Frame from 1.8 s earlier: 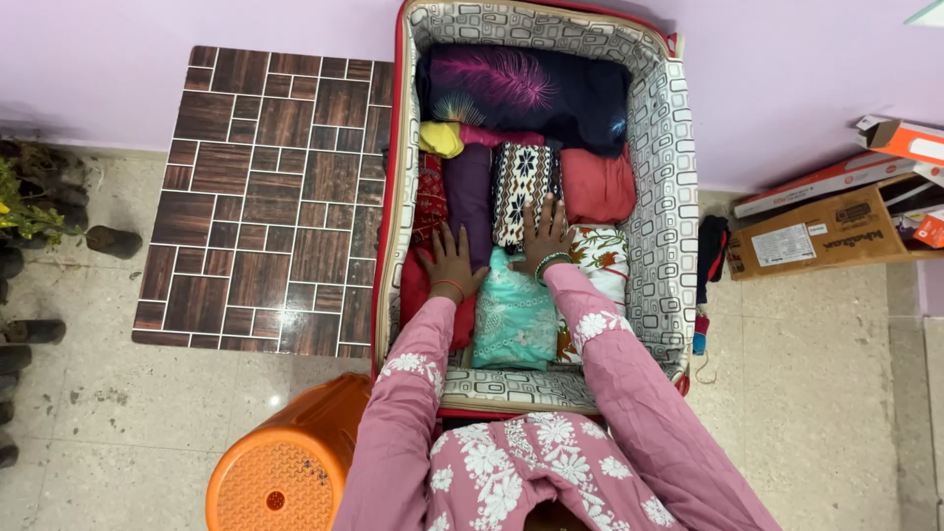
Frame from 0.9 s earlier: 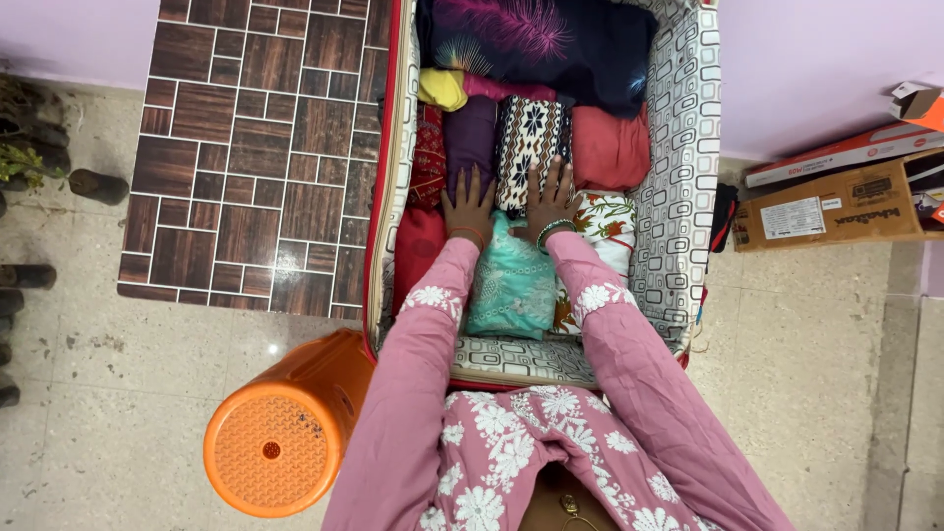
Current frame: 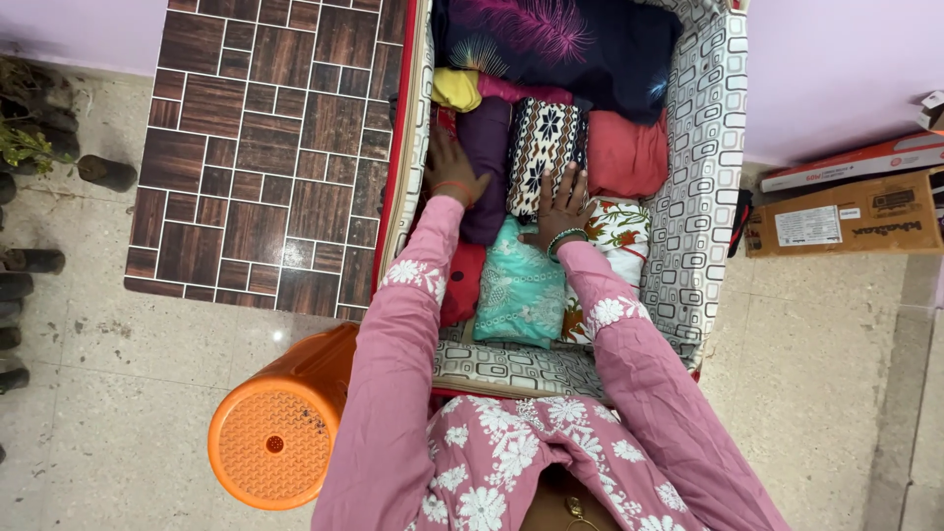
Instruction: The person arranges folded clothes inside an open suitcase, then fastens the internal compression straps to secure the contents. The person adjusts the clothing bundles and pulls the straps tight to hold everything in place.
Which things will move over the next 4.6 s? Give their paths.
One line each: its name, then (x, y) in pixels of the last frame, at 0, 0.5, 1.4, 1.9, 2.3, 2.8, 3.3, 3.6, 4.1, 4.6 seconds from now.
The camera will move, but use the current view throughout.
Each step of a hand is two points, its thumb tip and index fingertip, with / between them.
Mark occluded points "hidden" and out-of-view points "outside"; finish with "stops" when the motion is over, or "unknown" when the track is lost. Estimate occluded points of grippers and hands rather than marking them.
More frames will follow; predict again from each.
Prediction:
navy garment with pink feather print: (561, 47) (556, 38) (554, 51) (552, 55) (552, 55) (549, 63) (539, 79) (546, 66) (537, 62) (537, 70)
left hand: (489, 177)/(450, 136) (494, 33)/(435, 2) (495, 43)/(438, 31) (525, 188)/(494, 155) (521, 191)/(497, 156) stops
right hand: (518, 241)/(550, 169) (514, 244)/(548, 174) (509, 251)/(541, 182) (509, 246)/(536, 186) (515, 251)/(538, 186) (638, 64)/(663, 108) (644, 90)/(635, 105) (601, 63)/(663, 60) (624, 44)/(639, 52) (640, 50)/(636, 68)

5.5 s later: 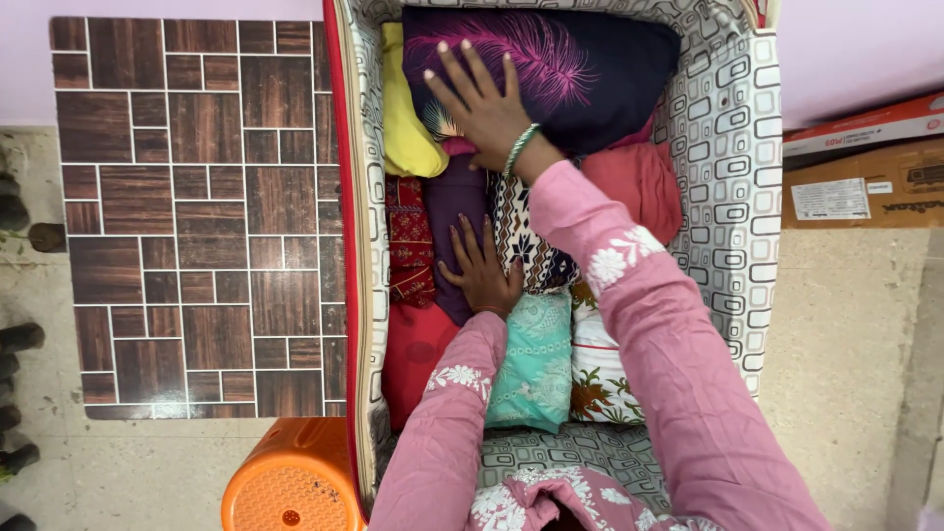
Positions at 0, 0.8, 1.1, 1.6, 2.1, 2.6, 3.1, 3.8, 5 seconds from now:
right hand: (463, 162)/(423, 70) (542, 130)/(529, 59) (572, 93)/(542, 57) (545, 147)/(551, 73) (506, 205)/(534, 164) (510, 202)/(534, 166) (518, 220)/(549, 174) (536, 299)/(557, 255) (595, 257)/(623, 229)

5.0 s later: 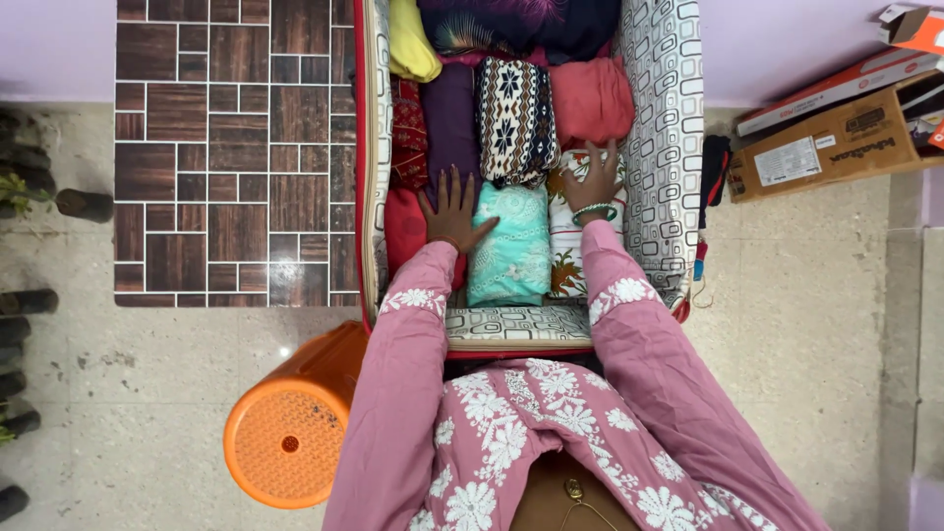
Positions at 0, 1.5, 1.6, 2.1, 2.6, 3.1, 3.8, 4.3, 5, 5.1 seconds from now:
right hand: (563, 167)/(586, 138) (575, 98)/(606, 92) (568, 100)/(606, 87) (560, 105)/(597, 84) (553, 95)/(591, 66) (553, 97)/(588, 68) (550, 175)/(580, 134) (555, 198)/(594, 151) (542, 211)/(588, 160) (537, 209)/(578, 160)

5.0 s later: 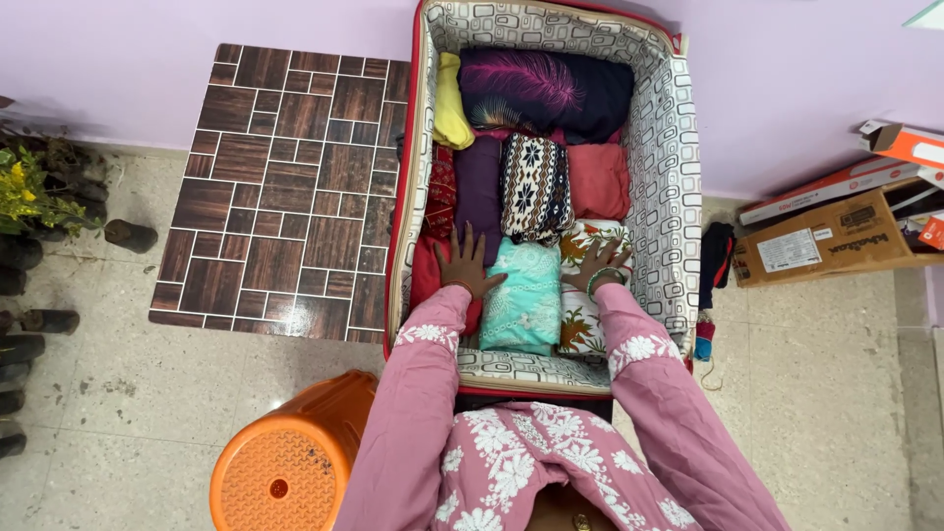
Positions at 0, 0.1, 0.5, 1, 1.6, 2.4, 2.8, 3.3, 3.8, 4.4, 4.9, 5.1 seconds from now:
right hand: (555, 274)/(599, 233) (550, 272)/(591, 232) (543, 285)/(581, 237) (511, 294)/(539, 233) (510, 310)/(521, 255) (510, 311)/(521, 257) (510, 312)/(520, 257) (509, 317)/(519, 263) (520, 280)/(524, 255) (551, 210)/(573, 204) (539, 212)/(545, 208) (549, 211)/(555, 207)

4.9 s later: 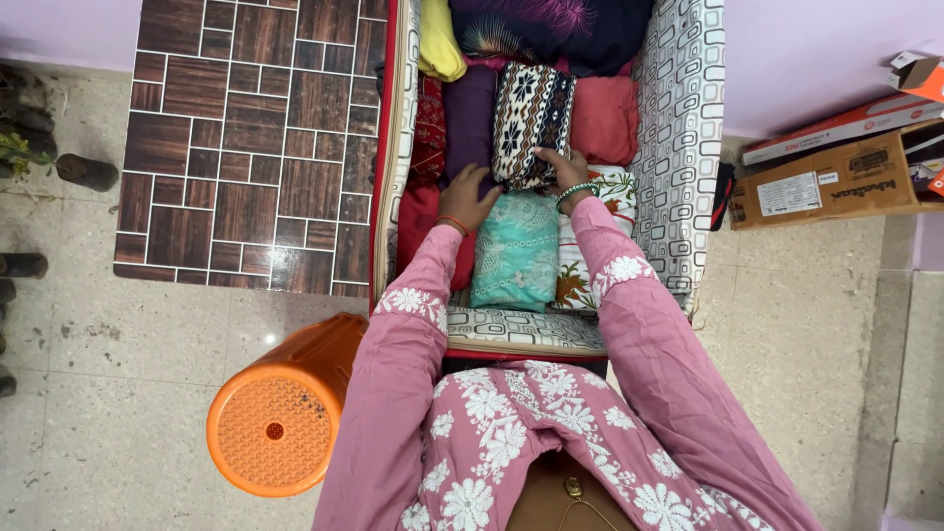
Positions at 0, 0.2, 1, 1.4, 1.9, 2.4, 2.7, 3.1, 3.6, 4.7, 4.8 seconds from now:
folded snowflake-patterned garment: (533, 125) (538, 124) (513, 138) (507, 149) (503, 148) (601, 117) (621, 123) (615, 111) (599, 119) (557, 119) (549, 115)
cream compression strap with buckle: hidden hidden hidden hidden hidden (509, 163) (507, 152) (509, 141) (523, 149) (546, 113) (553, 111)
left hand: (499, 190)/(484, 169) (496, 170)/(483, 154) (441, 145)/(489, 139) (447, 148)/(479, 137) (446, 152)/(482, 142) (470, 164)/(486, 166) (515, 166)/(516, 161) (539, 176)/(512, 139) (535, 159)/(525, 156) (555, 118)/(553, 103) (559, 119)/(556, 102)
right hand: (539, 152)/(546, 148) (551, 153)/(558, 147) (572, 181)/(548, 167) (561, 183)/(542, 172) (553, 191)/(531, 183) (637, 162)/(621, 152) (649, 165)/(641, 163) (643, 161)/(632, 162) (625, 166)/(631, 168) (546, 158)/(562, 135) (544, 165)/(563, 137)

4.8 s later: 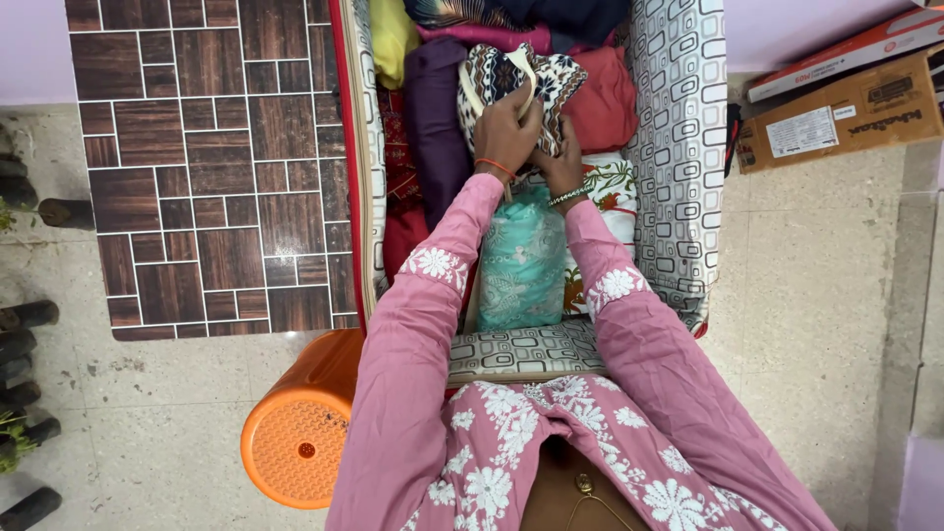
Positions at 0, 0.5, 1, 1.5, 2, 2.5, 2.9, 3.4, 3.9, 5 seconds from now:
folded snowflake-patterned garment: (525, 94) (517, 103) (502, 103) (502, 108) (514, 121) stops
rolled purple garment: (435, 118) (435, 118) (435, 118) (435, 118) (435, 118) (452, 126) (449, 128) (452, 122) (459, 123) (471, 132)
cream compression strap with buckle: (528, 94) (510, 121) (546, 115) (508, 131) (512, 141) (503, 166) (505, 155) (503, 158) (511, 133) (529, 138)
left hand: (536, 104)/(530, 82) (521, 128)/(519, 113) (561, 131)/(561, 122) (540, 166)/(531, 125) (499, 162)/(502, 119) (476, 168)/(419, 132) (471, 182)/(438, 127) (463, 184)/(439, 129) (502, 203)/(468, 158) (468, 144)/(450, 134)
right hand: (527, 149)/(543, 113) (516, 156)/(540, 128) (520, 139)/(538, 106) (529, 153)/(546, 120) (500, 167)/(513, 126) (488, 181)/(513, 143) (490, 165)/(503, 142) (500, 155)/(502, 144) (473, 146)/(499, 132) (517, 140)/(522, 129)

